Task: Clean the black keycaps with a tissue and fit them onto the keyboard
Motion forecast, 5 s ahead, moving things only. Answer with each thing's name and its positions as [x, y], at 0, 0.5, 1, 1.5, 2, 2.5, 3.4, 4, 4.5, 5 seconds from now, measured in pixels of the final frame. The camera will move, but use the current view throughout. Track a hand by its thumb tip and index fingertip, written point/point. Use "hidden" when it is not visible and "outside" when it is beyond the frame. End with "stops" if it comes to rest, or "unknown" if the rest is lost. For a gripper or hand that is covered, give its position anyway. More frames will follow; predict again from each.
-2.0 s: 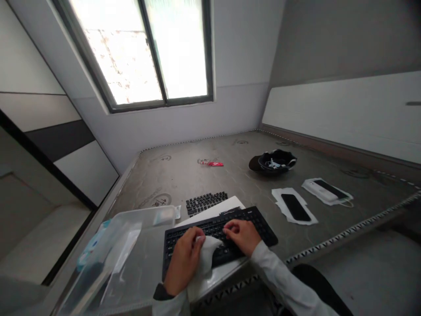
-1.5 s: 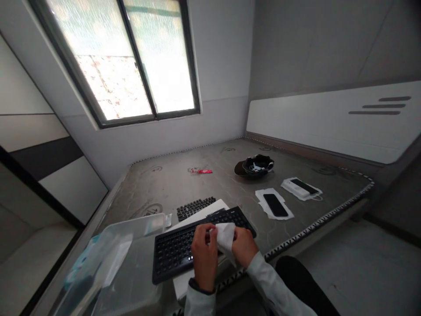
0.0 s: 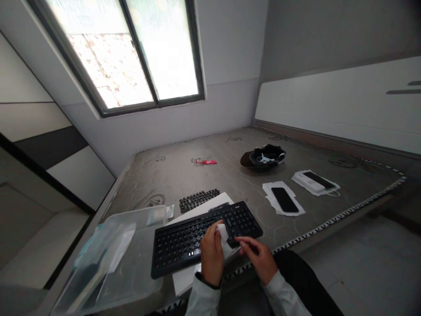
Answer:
white tissue: [224, 237] [219, 236] [232, 246] [234, 242] [233, 242] [237, 244] stops
black keycap: [235, 239] [227, 245] hidden hidden hidden hidden hidden hidden hidden hidden
left hand: [218, 230]/[224, 224] [215, 236]/[221, 235] [230, 238]/[237, 237] [230, 238]/[238, 235] [228, 238]/[233, 227] [233, 242]/[239, 235] [232, 240]/[240, 234] [231, 239]/[236, 239] stops
right hand: [241, 242]/[235, 240] [233, 246]/[228, 245] [236, 245]/[231, 242] [238, 243]/[235, 238] [240, 242]/[237, 236] [241, 242]/[240, 238] [238, 243]/[237, 240] [239, 243]/[237, 237] [238, 244]/[238, 241] [240, 244]/[235, 242]

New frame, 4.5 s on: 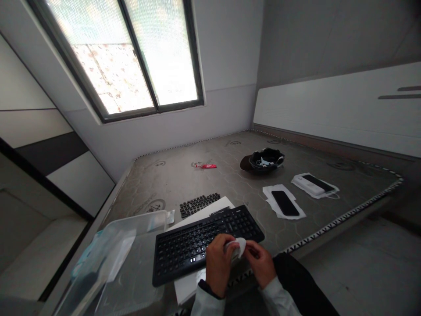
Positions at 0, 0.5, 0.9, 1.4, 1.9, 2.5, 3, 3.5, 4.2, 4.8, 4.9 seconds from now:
left hand: [234, 242]/[236, 244] [236, 243]/[239, 245] [235, 245]/[241, 244] [233, 245]/[238, 242] [235, 247]/[237, 246] [240, 250]/[242, 248] [241, 254]/[243, 246] [236, 254]/[242, 250] stops
right hand: [240, 248]/[239, 245] [242, 248]/[237, 246] [241, 247]/[238, 246] [242, 247]/[236, 249] [242, 248]/[238, 249] [245, 253]/[240, 249] [247, 254]/[243, 250] [243, 254]/[239, 248] [243, 249]/[239, 248] stops

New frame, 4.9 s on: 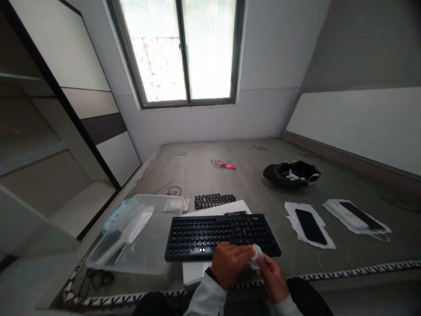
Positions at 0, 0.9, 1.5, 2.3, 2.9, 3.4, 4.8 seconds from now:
left hand: [254, 258]/[256, 254] [250, 257]/[251, 255] [253, 258]/[255, 255] [251, 259]/[256, 252] [253, 258]/[255, 252] [253, 259]/[257, 254] [248, 258]/[246, 259]
right hand: [256, 257]/[250, 252] [255, 256]/[248, 251] [262, 253]/[255, 248] [262, 256]/[257, 262] [259, 256]/[254, 256] [258, 255]/[256, 261] [255, 253]/[255, 247]

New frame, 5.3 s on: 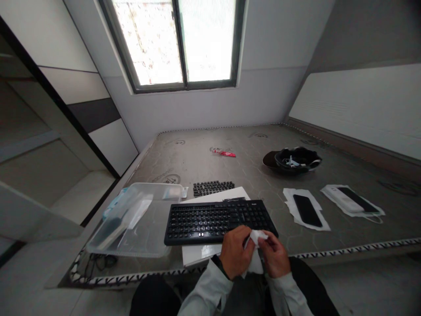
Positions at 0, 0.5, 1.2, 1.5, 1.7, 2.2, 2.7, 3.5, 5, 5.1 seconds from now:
white tissue: [256, 249] [253, 248] [241, 232] [205, 218] [195, 222] [191, 220] [189, 212] stops
black keycap: hidden hidden [246, 235] [243, 240] [233, 233] [227, 230] [210, 216] [204, 218] [214, 208] [214, 208]
left hand: [254, 238]/[253, 245] [252, 236]/[254, 240] [236, 233]/[237, 233] [202, 216]/[202, 216] [194, 216]/[192, 216] [194, 217]/[192, 207] [207, 221]/[207, 214] [202, 217]/[208, 213] [196, 216]/[199, 214] [196, 216]/[199, 214]
right hand: [258, 238]/[260, 232] [256, 236]/[253, 229] [250, 243]/[250, 232] [243, 244]/[246, 237] [234, 239]/[236, 232] [226, 234]/[228, 229] [211, 211]/[214, 210] [205, 220]/[207, 215] [215, 209]/[212, 207] [215, 208]/[212, 207]

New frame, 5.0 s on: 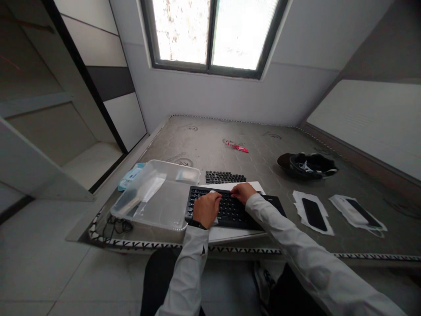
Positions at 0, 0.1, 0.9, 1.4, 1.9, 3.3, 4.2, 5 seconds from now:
right hand: [233, 196]/[230, 194] [232, 196]/[230, 194] [233, 195]/[230, 192] [233, 196]/[231, 194] [233, 193]/[231, 194] [246, 200]/[244, 193] [254, 202]/[252, 193] [237, 168]/[238, 167]

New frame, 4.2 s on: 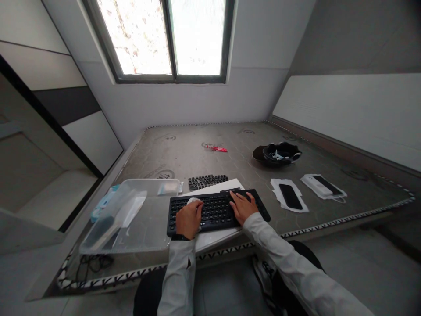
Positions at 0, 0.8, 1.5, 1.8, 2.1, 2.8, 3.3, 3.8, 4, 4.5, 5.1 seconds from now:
white tissue: [193, 201] [192, 200] [193, 198] [193, 198] [193, 198] [194, 205] [249, 222] [261, 234] [257, 240] [253, 246] [249, 246]
black keycap: hidden hidden hidden hidden [215, 170] [244, 186] [255, 229] [260, 232] hidden hidden hidden
left hand: [202, 205]/[203, 203] [198, 200]/[199, 208] [198, 198]/[200, 205] [198, 198]/[200, 205] [198, 198]/[200, 206] [194, 209]/[193, 209] [239, 223]/[244, 226] [259, 230]/[263, 227] [260, 235]/[263, 229] [261, 239]/[255, 234] [249, 235]/[252, 236]
right hand: [233, 201]/[230, 193] [216, 171]/[218, 170] [212, 174]/[213, 173] [213, 175]/[213, 174] [213, 168]/[214, 165] [248, 188]/[243, 186] [256, 234]/[254, 230] [263, 235]/[259, 232] [261, 234]/[257, 233] [257, 234]/[250, 231] [257, 235]/[254, 233]

